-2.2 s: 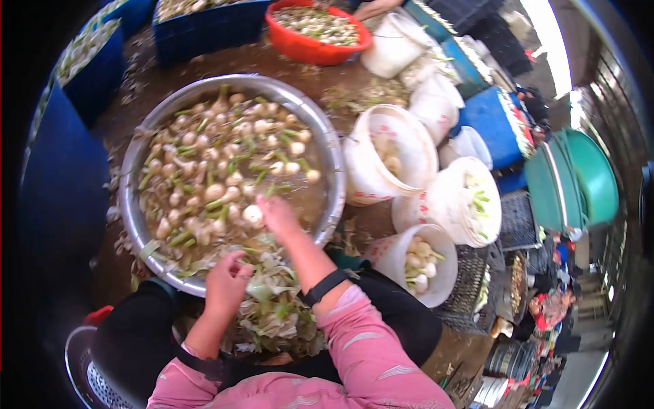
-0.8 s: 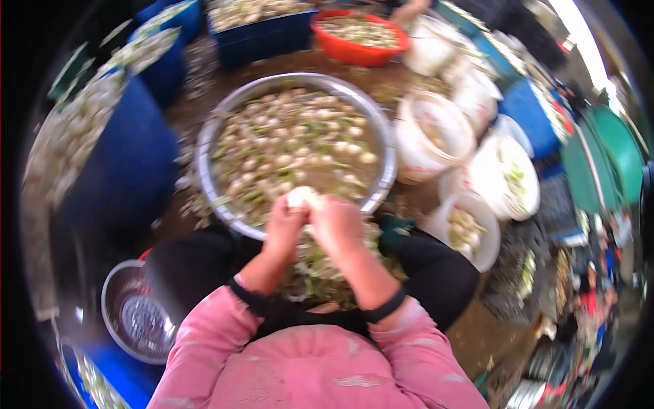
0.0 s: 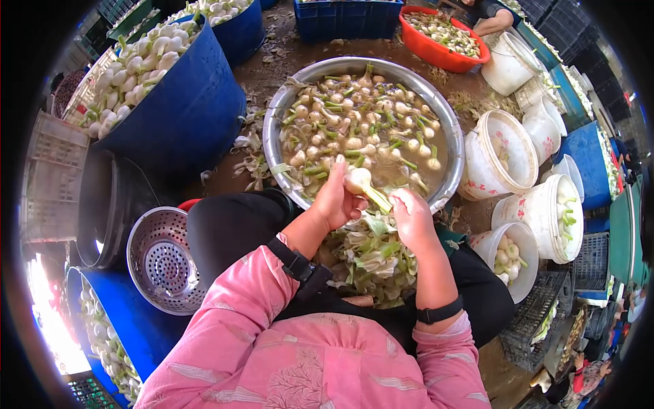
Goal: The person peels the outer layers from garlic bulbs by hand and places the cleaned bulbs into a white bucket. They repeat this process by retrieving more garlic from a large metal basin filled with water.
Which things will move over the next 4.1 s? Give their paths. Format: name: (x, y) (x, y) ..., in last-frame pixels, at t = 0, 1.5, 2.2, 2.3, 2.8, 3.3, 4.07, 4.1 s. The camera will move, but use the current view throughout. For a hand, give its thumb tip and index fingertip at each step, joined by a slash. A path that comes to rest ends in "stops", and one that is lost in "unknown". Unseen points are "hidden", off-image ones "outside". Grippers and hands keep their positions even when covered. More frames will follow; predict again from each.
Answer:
garlic bulb with green stem: (360, 181) (448, 172) hidden hidden hidden hidden hidden hidden
garlic bulb with green stem: hidden hidden (390, 152) (380, 162) (379, 180) (356, 166) (375, 198) (376, 198)
left hand: (349, 165)/(369, 183) (372, 195)/(378, 206) (369, 166)/(381, 173) (367, 161)/(385, 169) (383, 183)/(381, 177) (345, 160)/(360, 168) (369, 175)/(378, 198) (369, 175)/(380, 198)
right hand: (394, 200)/(393, 198) (448, 169)/(443, 167) (402, 165)/(403, 155) (396, 175)/(395, 161) (397, 189)/(397, 186) (413, 186)/(416, 189) (403, 191)/(406, 194) (408, 188)/(411, 192)

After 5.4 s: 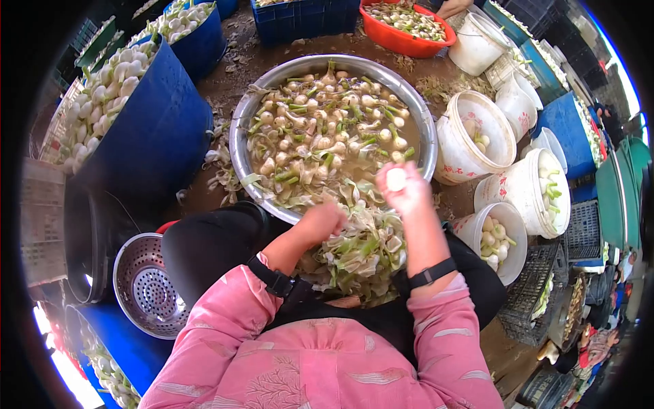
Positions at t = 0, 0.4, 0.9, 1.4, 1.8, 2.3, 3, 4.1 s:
garlic bulb with green stem: hidden hidden (371, 142) (344, 177) (348, 181) (346, 179) (322, 181) (337, 191)
left hand: (344, 214)/(341, 226) (324, 224)/(319, 222) (337, 166)/(345, 174) (343, 184)/(339, 167) (349, 190)/(339, 172) (347, 185)/(340, 169) (314, 175)/(335, 179) (325, 171)/(350, 189)
right hand: (419, 161)/(405, 164) (391, 147)/(392, 147) (378, 162)/(376, 161) (366, 185)/(366, 179) (367, 186)/(367, 184) (367, 184)/(370, 186) (362, 204)/(361, 205) (374, 187)/(375, 188)

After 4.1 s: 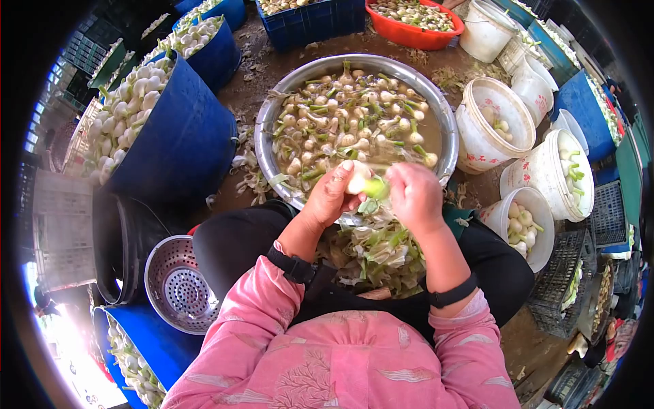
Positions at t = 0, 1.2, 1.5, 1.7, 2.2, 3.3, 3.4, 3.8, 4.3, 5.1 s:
garlic bulb with green stem: (360, 180) (371, 174) (358, 164) (357, 164) (381, 194) hidden hidden hidden hidden hidden
garlic bulb with green stem: hidden hidden hidden hidden hidden (362, 157) (362, 162) (365, 172) (363, 166) (345, 164)
left hand: (346, 161)/(372, 177) (358, 178)/(373, 161) (352, 171)/(358, 155) (341, 164)/(353, 154) (367, 180)/(377, 197) (355, 158)/(364, 155) (359, 164)/(361, 156) (369, 182)/(358, 162) (367, 174)/(355, 157) (330, 162)/(346, 168)
right hand: (395, 174)/(396, 175) (407, 174)/(395, 187) (384, 177)/(378, 202) (380, 182)/(377, 201) (383, 173)/(379, 170) (383, 169)/(384, 155) (387, 168)/(388, 158) (383, 181)/(384, 178) (385, 171)/(384, 169) (386, 178)/(384, 175)

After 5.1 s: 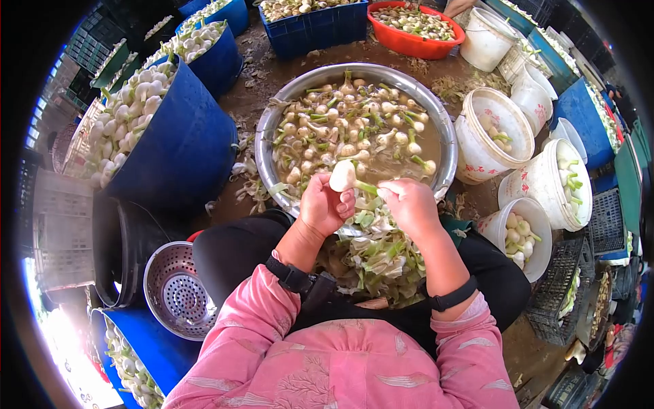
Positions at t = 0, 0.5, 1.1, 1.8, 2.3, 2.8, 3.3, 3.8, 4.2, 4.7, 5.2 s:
garlic bulb with green stem: (344, 177) (364, 203) (361, 183) (357, 185) (358, 183) (348, 181) (379, 184) (471, 144) (476, 155) (543, 205) (551, 245)
left hand: (330, 175)/(345, 181) (353, 182)/(378, 189) (365, 191)/(368, 169) (358, 182)/(365, 178) (351, 181)/(363, 166) (342, 178)/(361, 169) (360, 185)/(368, 189) (362, 199)/(364, 204) (372, 195)/(373, 201) (374, 200)/(374, 207) (416, 248)/(422, 222)
right hand: (385, 191)/(383, 188) (398, 185)/(397, 186) (381, 192)/(372, 213) (388, 185)/(395, 186) (400, 181)/(404, 180) (405, 179)/(403, 183) (409, 161)/(388, 167) (487, 143)/(472, 137) (491, 151)/(479, 149) (509, 193)/(502, 186) (464, 139)/(463, 139)

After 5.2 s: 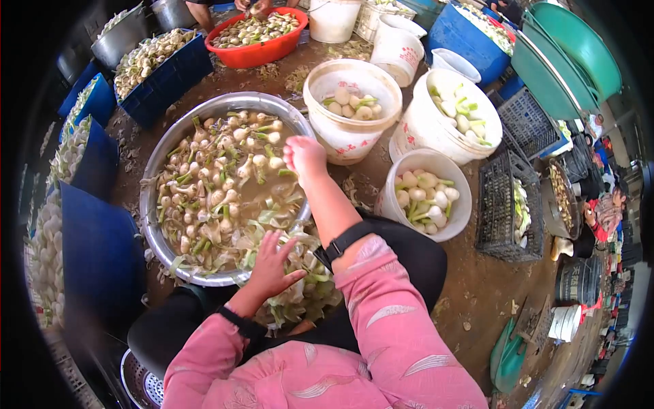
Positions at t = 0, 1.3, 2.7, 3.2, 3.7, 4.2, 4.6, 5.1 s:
garlic bulb with green stem: hidden hidden hidden hidden (356, 109) (343, 70) (348, 82) (354, 97)
left hand: (297, 270)/(291, 242) (253, 179)/(256, 177) (337, 125)/(332, 120) (263, 186)/(267, 189) (244, 226)/(247, 228) stops
right hand: (292, 140)/(290, 141) (356, 113)/(366, 111) (333, 154)/(328, 135) (381, 98)/(383, 90) (369, 127)/(369, 123) (355, 53)/(352, 61) (328, 88)/(331, 90) (333, 86)/(337, 88)

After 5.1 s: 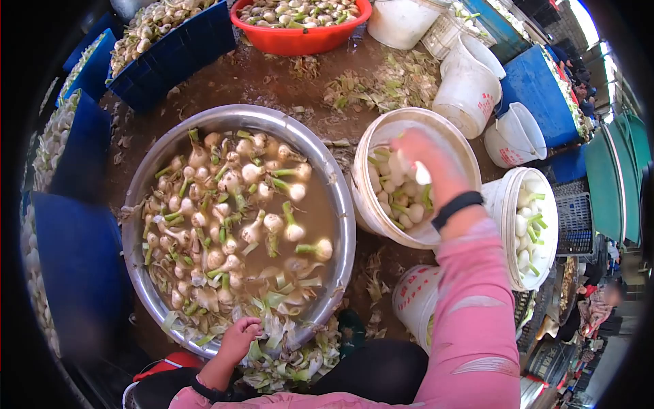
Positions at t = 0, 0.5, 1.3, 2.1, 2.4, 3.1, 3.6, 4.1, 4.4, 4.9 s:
garlic bulb with green stem: (421, 172) (471, 307) hidden hidden hidden hidden hidden hidden hidden hidden
large garlic bulb with green stem: hidden hidden hidden (205, 352) (225, 402) (214, 392) (192, 408) (208, 400) (227, 397) (207, 404)
left hand: (256, 327)/(259, 323) (267, 372)/(270, 363) (256, 384)/(259, 380) (196, 359)/(216, 346) (219, 401)/(225, 383) (217, 395)/(206, 369) outside/(197, 396) outside/(216, 384) outside/(224, 380) (191, 398)/(202, 394)
right hand: (398, 145)/(400, 147) (501, 291)/(504, 288) (272, 306)/(278, 301) (207, 359)/(220, 350) outside/(240, 402) (235, 405)/(243, 402) (275, 369)/(288, 366) outside/(246, 404) (267, 367)/(272, 363) outside

